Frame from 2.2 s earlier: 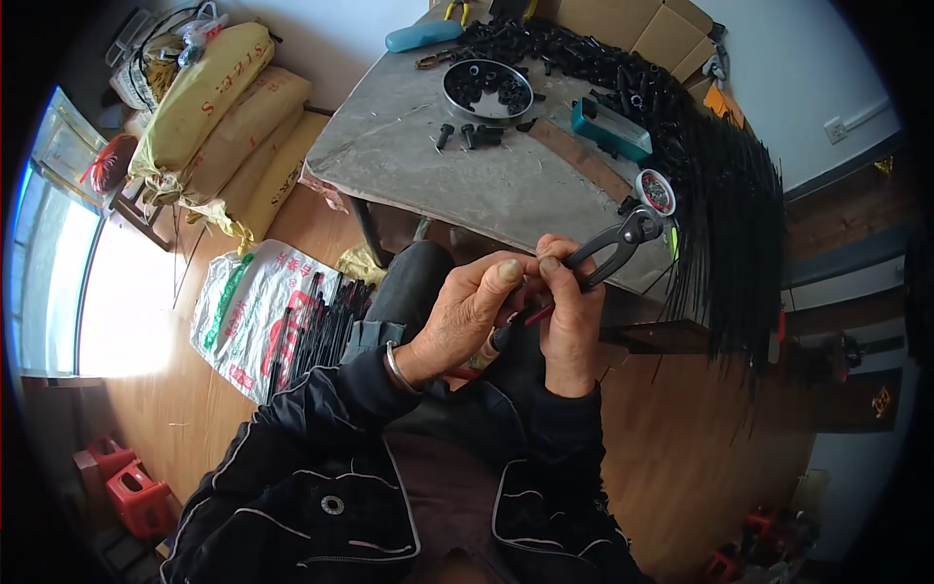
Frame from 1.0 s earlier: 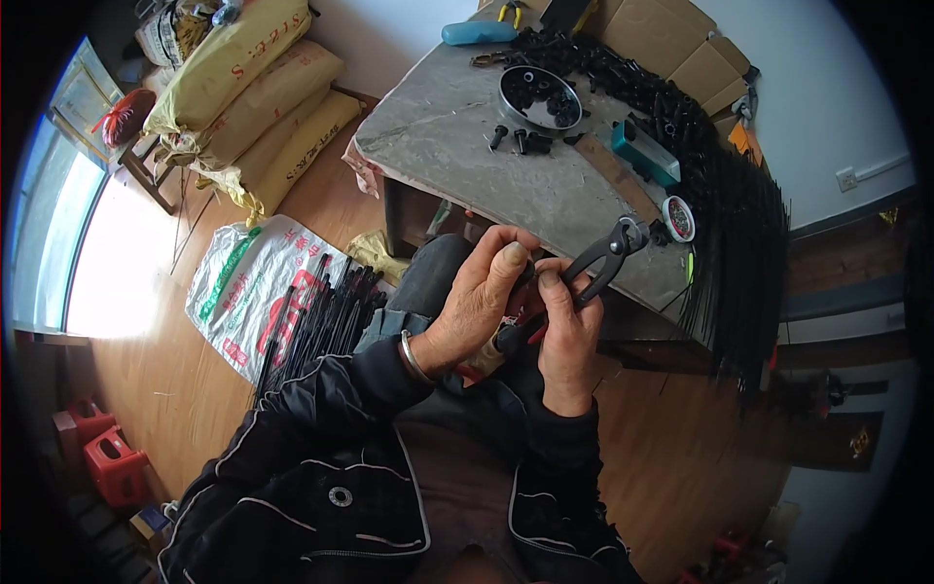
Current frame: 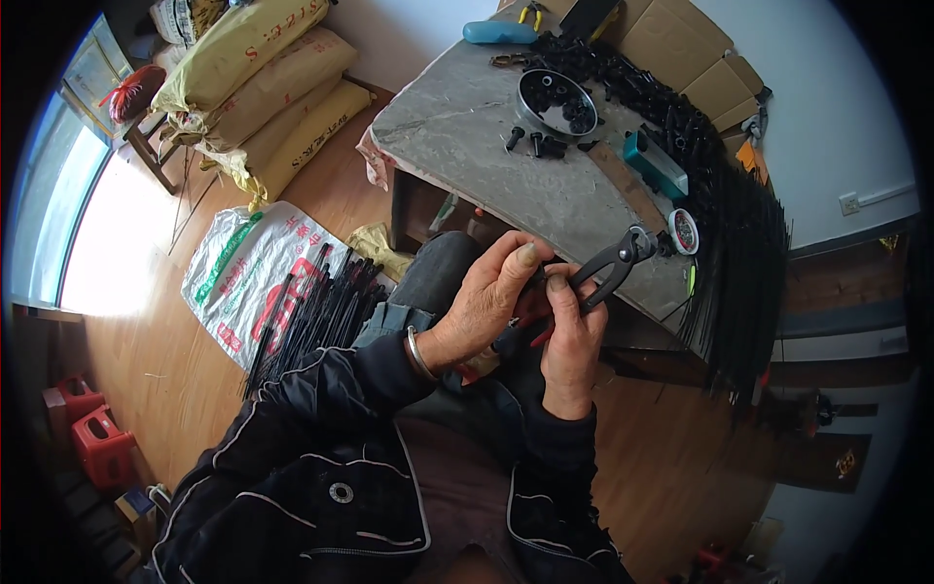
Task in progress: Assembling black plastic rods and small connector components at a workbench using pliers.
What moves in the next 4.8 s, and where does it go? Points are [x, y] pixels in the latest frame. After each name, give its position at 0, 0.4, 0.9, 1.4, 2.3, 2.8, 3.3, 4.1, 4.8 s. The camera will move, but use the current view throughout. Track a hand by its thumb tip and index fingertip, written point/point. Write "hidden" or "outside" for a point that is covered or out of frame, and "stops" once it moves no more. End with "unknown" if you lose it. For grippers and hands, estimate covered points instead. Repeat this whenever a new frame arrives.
red-handled end-cutting pliers: [587, 288] [584, 288] [559, 306] [549, 360] [592, 353] [582, 309] [614, 225] [620, 231] [620, 231]
black rod bundle with connector: [539, 276] [536, 277] [525, 273] [524, 269] [546, 295] [557, 264] [267, 196] [359, 287] hidden
left hand: [529, 246]/[548, 257] [530, 247]/[548, 260] [517, 236]/[541, 264] [521, 213]/[539, 274] [550, 241]/[548, 295] [558, 222]/[565, 247] [262, 69]/[276, 65] [371, 263]/[370, 254] [392, 265]/[395, 266]
right hand: [556, 274]/[545, 275] [558, 275]/[544, 274] [535, 278]/[537, 271] [537, 371]/[522, 337] [578, 373]/[567, 359] [575, 322]/[572, 309] [599, 225]/[620, 214] [730, 250]/[740, 255] [751, 255]/[758, 257]

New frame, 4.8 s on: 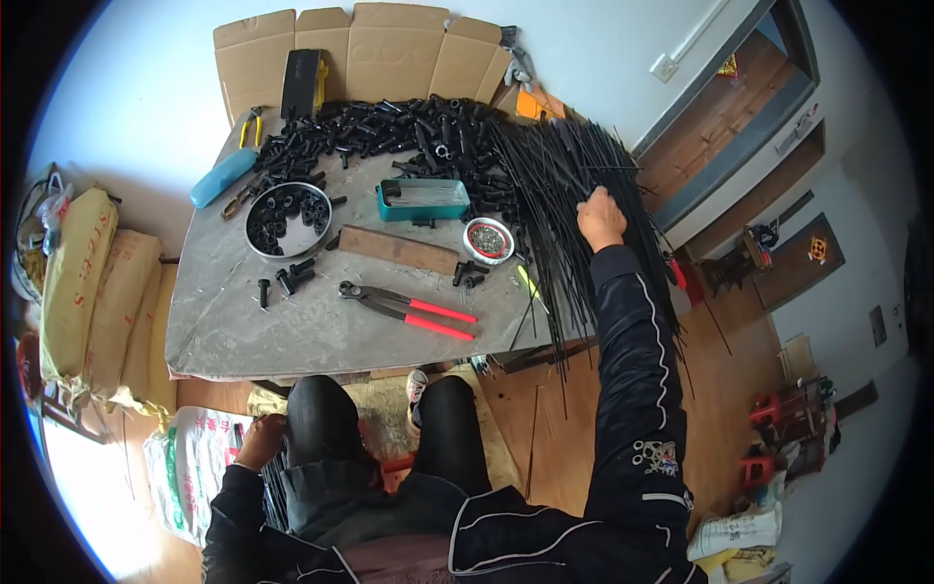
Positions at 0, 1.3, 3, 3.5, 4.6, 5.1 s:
bunch of thin black rods: [584, 197] [311, 236] [394, 212] [402, 93] [313, 170] [372, 193]
left hand: [279, 429]/[282, 428] [377, 227]/[422, 223] [414, 175]/[439, 198] [489, 28]/[476, 86] [312, 100]/[332, 118] [377, 106]/[400, 135]
right hand: [583, 200]/[594, 195] [413, 292]/[411, 275] [445, 306]/[452, 292] [343, 262]/[339, 276] [456, 216]/[433, 221] [386, 285]/[363, 299]

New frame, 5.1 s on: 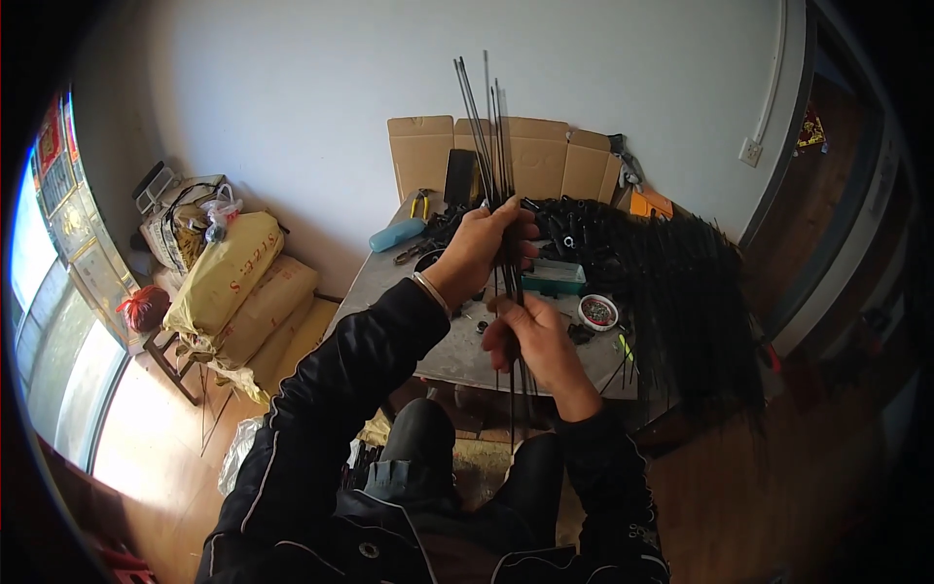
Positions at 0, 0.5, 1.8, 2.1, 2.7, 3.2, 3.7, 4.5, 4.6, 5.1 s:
bunch of thin black rods: [506, 248] [473, 259] [498, 351] [508, 335] [506, 342] [508, 329] [508, 332] [508, 337] [509, 337] [516, 343]
thin metal wire: hidden hidden hidden hidden hidden [544, 272] [572, 242] [545, 298] stops
left hand: [511, 197]/[526, 217] [488, 196]/[503, 211] [501, 373]/[512, 374] [512, 382]/[522, 382] [525, 307]/[538, 300] [529, 318]/[539, 309] [531, 316]/[542, 306] [530, 313]/[540, 307] [531, 314]/[541, 306] [541, 325]/[554, 317]
right hand: [507, 300]/[492, 311] [535, 349]/[540, 341] [543, 303]/[538, 283] [515, 278]/[497, 277] [500, 344]/[494, 335] [550, 273]/[552, 270] [571, 238]/[571, 238] [561, 305]/[556, 296] [561, 304]/[556, 295] [569, 301]/[566, 292]

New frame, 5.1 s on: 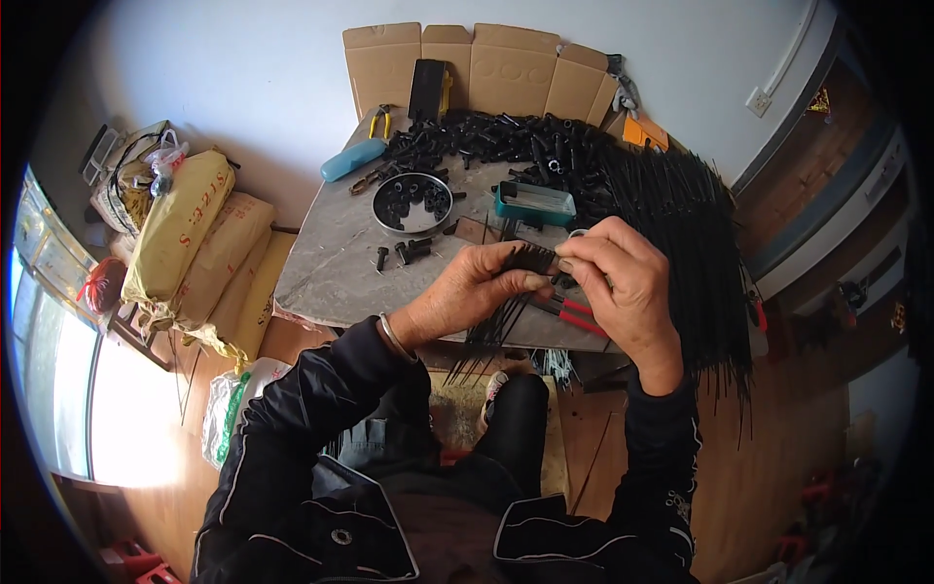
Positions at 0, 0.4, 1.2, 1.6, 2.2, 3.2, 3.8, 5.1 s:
bunch of thin black rods: [505, 304] [507, 299] [504, 297] [508, 301] [499, 298] [504, 300] [504, 296] [500, 285]
thin metal wire: [552, 255] [544, 260] hidden hidden [547, 253] [621, 313] [618, 322] [609, 327]
left hand: [538, 283]/[552, 272] [530, 311]/[543, 270] [526, 334]/[532, 308] [499, 352]/[506, 297] [485, 349]/[491, 288] [502, 363]/[510, 299] stops
right hand: [574, 256]/[572, 247] [543, 273]/[558, 254] [505, 262]/[521, 249] [515, 247]/[522, 241] [543, 195]/[537, 210] [547, 219]/[554, 225] [510, 242]/[523, 233] [511, 252]/[523, 266]

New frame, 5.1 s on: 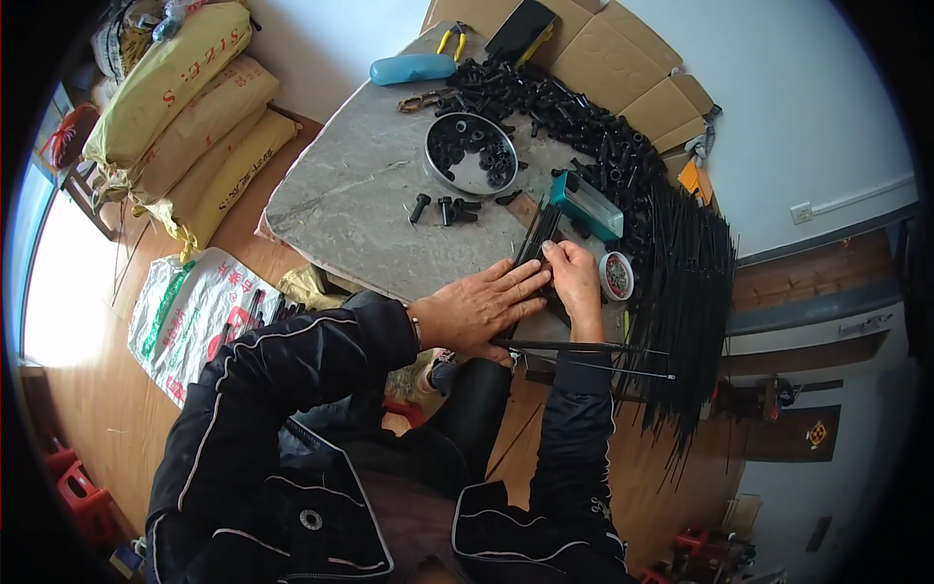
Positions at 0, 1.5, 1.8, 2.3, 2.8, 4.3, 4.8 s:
bunch of thin black rods: [528, 277] [513, 304] [494, 274] [522, 310] [531, 312] [545, 331] [547, 330]
thin metal wire: [628, 371] hidden [537, 263] [569, 295] [589, 294] [632, 286] [636, 284]
left hand: [508, 362]/[545, 300] [493, 346]/[528, 289] [485, 345]/[521, 290] [501, 352]/[536, 290] [498, 352]/[535, 297] [614, 292]/[629, 273] [615, 289]/[628, 272]
right hand: [548, 244]/[550, 262] [555, 283]/[560, 280] [521, 235]/[525, 235] [543, 278]/[546, 272] [607, 305]/[585, 293] [592, 302]/[604, 279] [595, 304]/[606, 284]

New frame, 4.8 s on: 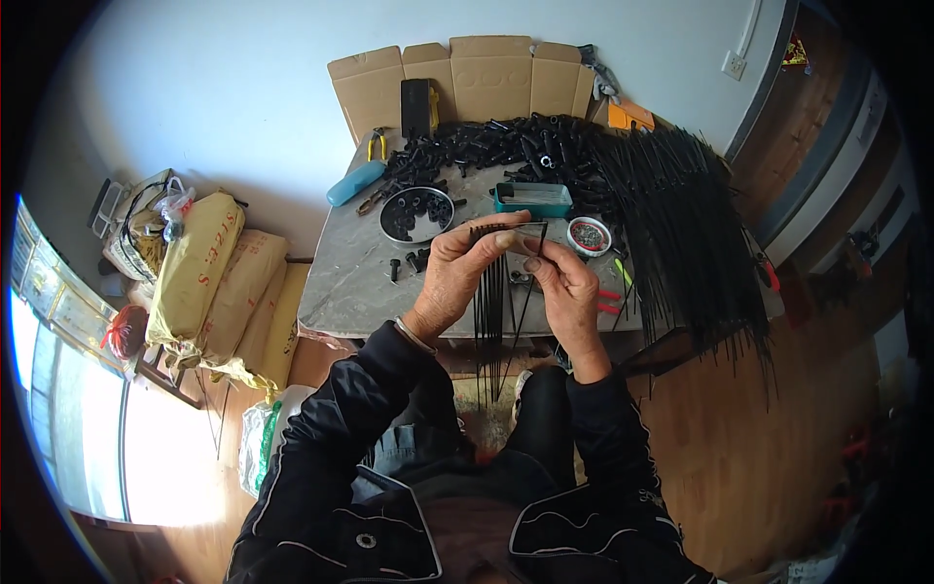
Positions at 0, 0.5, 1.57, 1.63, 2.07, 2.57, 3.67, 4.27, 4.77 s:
bunch of thin black rods: [492, 299] [491, 300] [491, 303] [490, 303] [491, 304] [490, 305] [507, 295] [516, 281] [485, 277]
thin metal wire: [527, 225] [527, 225] [525, 226] [524, 226] [515, 230] [510, 234] [538, 235] [514, 235] [497, 236]
left hand: [506, 238]/[519, 221] [505, 239]/[518, 221] [503, 239]/[516, 222] [503, 239]/[516, 222] [505, 243]/[523, 228] [507, 251]/[531, 240] [505, 343]/[505, 272] [512, 349]/[516, 278] [495, 346]/[505, 277]

